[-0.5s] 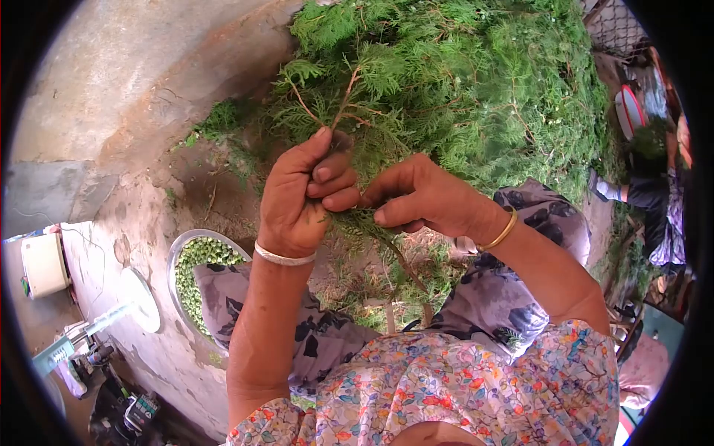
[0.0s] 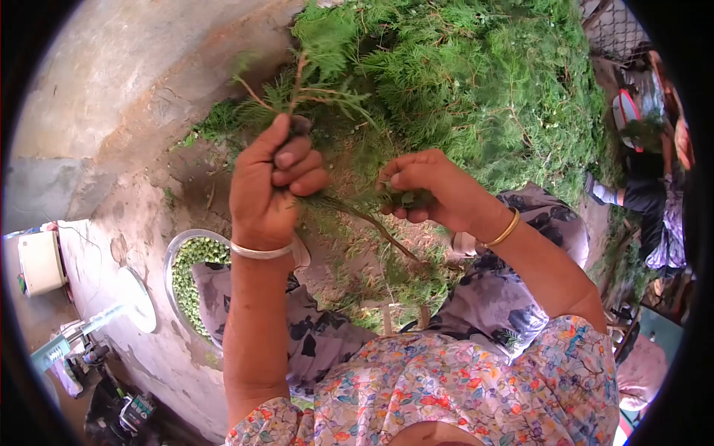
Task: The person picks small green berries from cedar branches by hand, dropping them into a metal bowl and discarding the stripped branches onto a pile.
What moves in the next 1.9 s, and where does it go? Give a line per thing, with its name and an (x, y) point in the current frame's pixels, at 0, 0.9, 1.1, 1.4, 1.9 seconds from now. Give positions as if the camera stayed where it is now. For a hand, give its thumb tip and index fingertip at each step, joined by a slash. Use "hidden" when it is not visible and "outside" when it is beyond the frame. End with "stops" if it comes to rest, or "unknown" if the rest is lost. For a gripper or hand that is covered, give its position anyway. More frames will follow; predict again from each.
green cedar branch: (291, 120) (240, 109) hidden hidden hidden
handful of small green berries: (406, 198) (512, 268) (520, 309) (525, 354) (487, 341)
left hand: (277, 117)/(297, 125) (250, 123)/(252, 128) unknown
right hand: (394, 182)/(385, 190) (561, 225)/(507, 232) (543, 265)/(519, 248) (564, 325)/(543, 316) (516, 318)/(495, 322)

